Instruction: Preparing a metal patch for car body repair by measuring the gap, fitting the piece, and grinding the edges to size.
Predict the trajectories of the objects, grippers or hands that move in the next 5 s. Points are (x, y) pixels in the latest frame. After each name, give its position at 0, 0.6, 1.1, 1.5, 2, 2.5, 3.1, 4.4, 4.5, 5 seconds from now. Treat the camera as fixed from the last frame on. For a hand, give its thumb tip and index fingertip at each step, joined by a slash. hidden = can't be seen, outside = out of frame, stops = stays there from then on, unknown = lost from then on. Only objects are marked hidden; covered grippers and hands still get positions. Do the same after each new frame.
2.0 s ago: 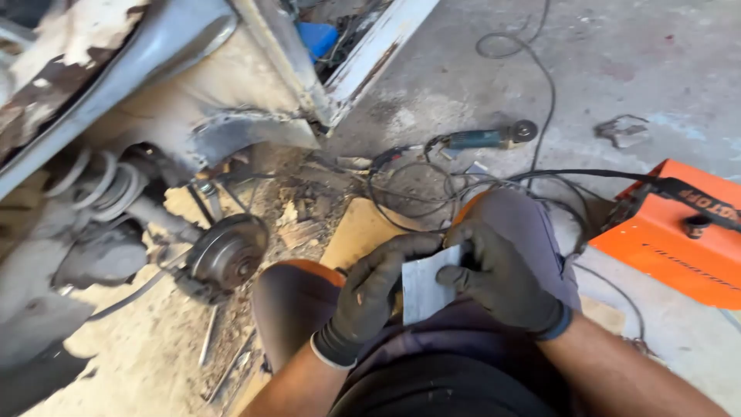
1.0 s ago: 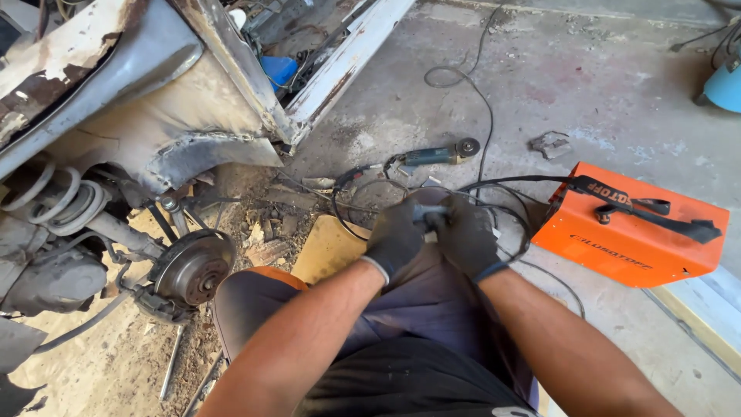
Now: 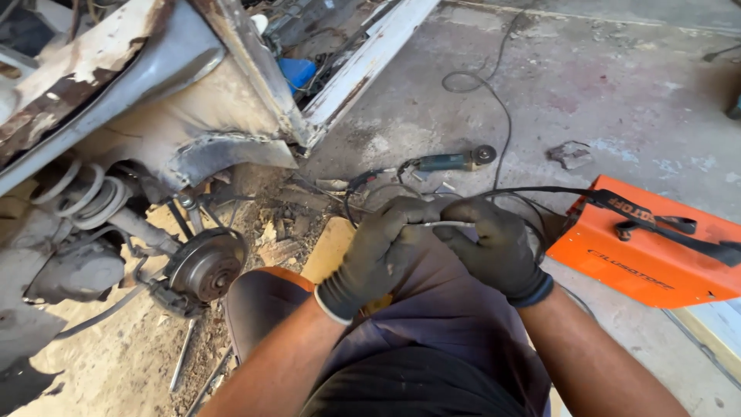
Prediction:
small sheet metal patch: (441, 225) (401, 282) (397, 290) (395, 243) (384, 241) (385, 210) (380, 247) (349, 306) (348, 294) (335, 244)
left hand: (417, 215)/(442, 210) (364, 228)/(363, 266) (388, 208)/(373, 254) (389, 251)/(394, 233) (366, 240)/(367, 237) (379, 223)/(369, 222) (388, 237)/(373, 238) (305, 252)/(312, 269) (296, 249)/(318, 260) (314, 239)/(322, 225)
right hand: (438, 226)/(441, 213) (392, 284)/(418, 282) (382, 308)/(402, 287) (393, 260)/(406, 255) (383, 261)/(391, 241) (375, 221)/(401, 224) (393, 254)/(387, 240) (342, 323)/(362, 311) (340, 307)/(359, 291) (344, 270)/(374, 260)

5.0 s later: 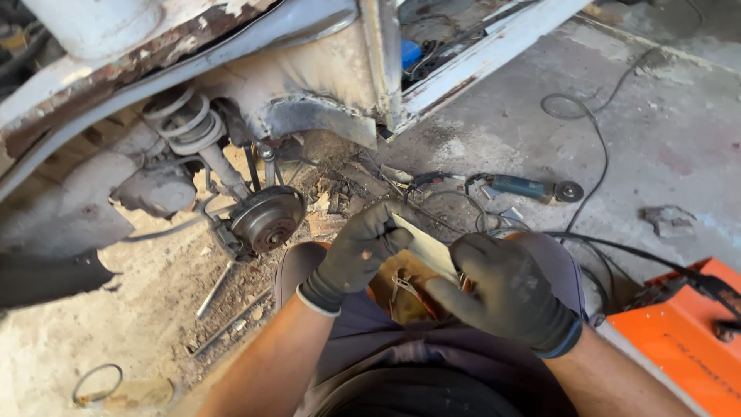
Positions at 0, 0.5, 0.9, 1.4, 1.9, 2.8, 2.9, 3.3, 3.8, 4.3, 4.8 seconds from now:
small sheet metal patch: (426, 247) (420, 185) (417, 157) (388, 138) (386, 131) (393, 139) (394, 140) stops
left hand: (407, 235)/(418, 223) (416, 186)/(419, 166) (433, 164)/(413, 153) (399, 150)/(383, 133) (386, 138)/(380, 134) (395, 145)/(390, 144) (397, 147)/(392, 144) (391, 144)/(391, 141) (395, 145)/(391, 143) (391, 142)/(387, 140) (399, 146)/(395, 144)
right hand: (429, 277)/(462, 277) (422, 172)/(421, 187) (432, 162)/(432, 173) (425, 172)/(417, 183) (426, 179)/(418, 188) (424, 179)/(418, 191) (424, 180)/(418, 192) (423, 181)/(418, 193) stops

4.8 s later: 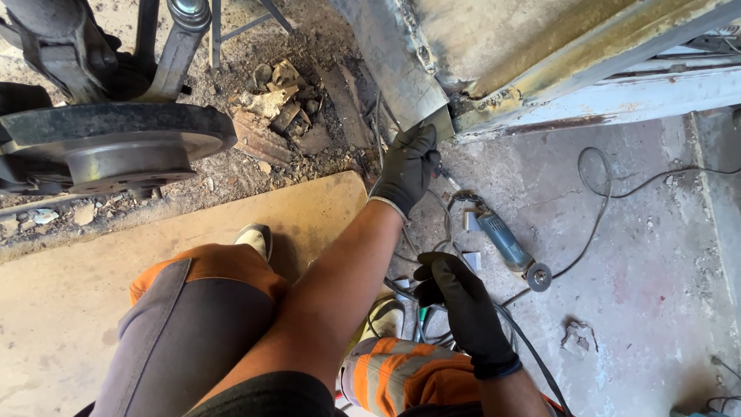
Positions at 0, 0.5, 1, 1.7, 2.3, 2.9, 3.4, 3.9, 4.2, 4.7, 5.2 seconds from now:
small sheet metal patch: (438, 124) (441, 121) (443, 121) (445, 123) (441, 124) (450, 130) (456, 126) stops
left hand: (432, 132)/(429, 123) (440, 124)/(427, 111) (443, 125)/(427, 109) (448, 117)/(429, 115) (449, 127)/(434, 119) (450, 128)/(436, 117) (453, 115)/(435, 105) (454, 109)/(440, 103) (458, 108)/(443, 99) (458, 111)/(440, 96) (450, 123)/(439, 117)
right hand: (440, 265)/(421, 259) (438, 263)/(418, 259) (434, 265)/(416, 258) (443, 207)/(478, 193) (449, 114)/(535, 104) (448, 120)/(528, 109) (488, 139)/(516, 117) (474, 135)/(516, 115) (463, 129)/(509, 111) (458, 128)/(506, 111) (458, 129)/(517, 111)

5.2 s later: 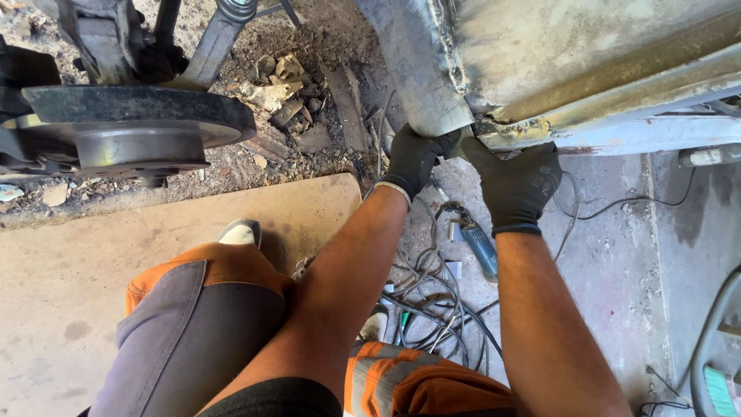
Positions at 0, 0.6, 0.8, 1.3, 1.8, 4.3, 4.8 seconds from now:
small sheet metal patch: (460, 141) (460, 143) (460, 143) (458, 143) (453, 142) hidden (394, 108)
green marker pen: (401, 331) (401, 331) (401, 331) (401, 331) (401, 331) (447, 332) (497, 336)
green marker cap: (404, 319) (404, 319) (404, 319) (404, 319) (404, 319) (383, 316) (442, 327)
left hand: (457, 139)/(446, 132) (461, 135)/(441, 123) (458, 138)/(441, 125) (452, 140)/(438, 129) (445, 143)/(438, 137) (420, 121)/(416, 124) (394, 111)/(398, 113)
right hand: (466, 147)/(522, 136) (465, 142)/(521, 137) (469, 147)/(520, 137) (474, 146)/(523, 139) (466, 140)/(525, 136) (409, 339)/(410, 329) (402, 313)/(408, 308)

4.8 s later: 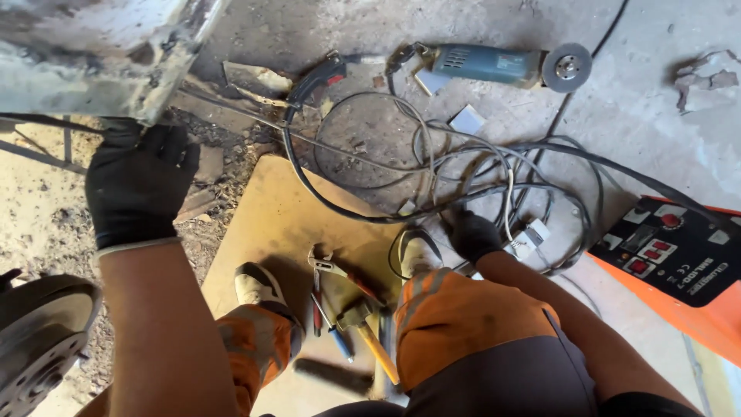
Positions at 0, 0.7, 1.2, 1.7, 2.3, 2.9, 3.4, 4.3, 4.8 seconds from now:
small sheet metal patch: (119, 125) (161, 98) (139, 113) (146, 101) (134, 101) (142, 95) (138, 94) (187, 140) (211, 304)
green marker pen: (487, 227) (619, 193) (471, 211) (379, 241) (193, 171) (179, 171) (189, 172) (403, 278) (379, 332)
green marker cap: (483, 217) (678, 184) (443, 220) hidden hidden hidden hidden (345, 347) (345, 347)
left hand: (120, 131)/(138, 118) (150, 94)/(152, 87) (102, 118)/(138, 107) (113, 110)/(134, 96) (98, 113)/(129, 99) (101, 110)/(143, 100) (100, 113)/(137, 98) (180, 148)/(190, 166) (148, 327)/(162, 336)
right hand: (442, 223)/(452, 208) (664, 217)/(648, 172) (433, 237)/(446, 234) (341, 277)/(364, 256) (145, 174)/(153, 182) (122, 158)/(144, 182) (129, 164)/(152, 182) (343, 340)/(350, 339) (365, 409)/(359, 382)

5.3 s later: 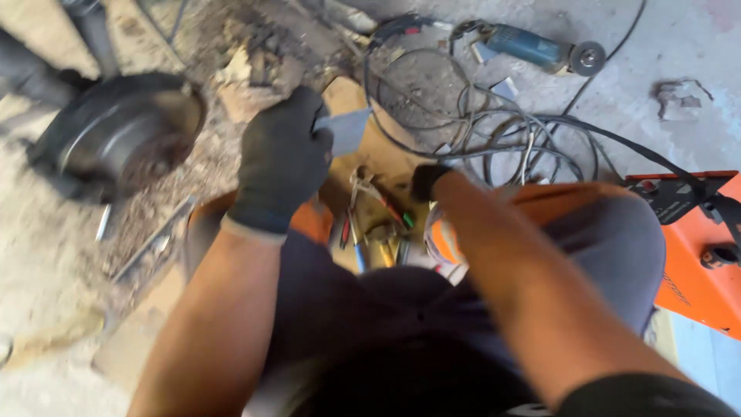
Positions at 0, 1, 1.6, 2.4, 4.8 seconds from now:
small sheet metal patch: (344, 131) (356, 127) (362, 113) outside hidden
green marker cap: (409, 219) hidden hidden outside hidden
left hand: (321, 131)/(314, 124) (332, 137)/(325, 137) (339, 110)/(349, 94) outside unknown
right hand: (416, 211)/(425, 203) (357, 180)/(374, 190) (390, 151)/(397, 142) outside/(446, 416) unknown

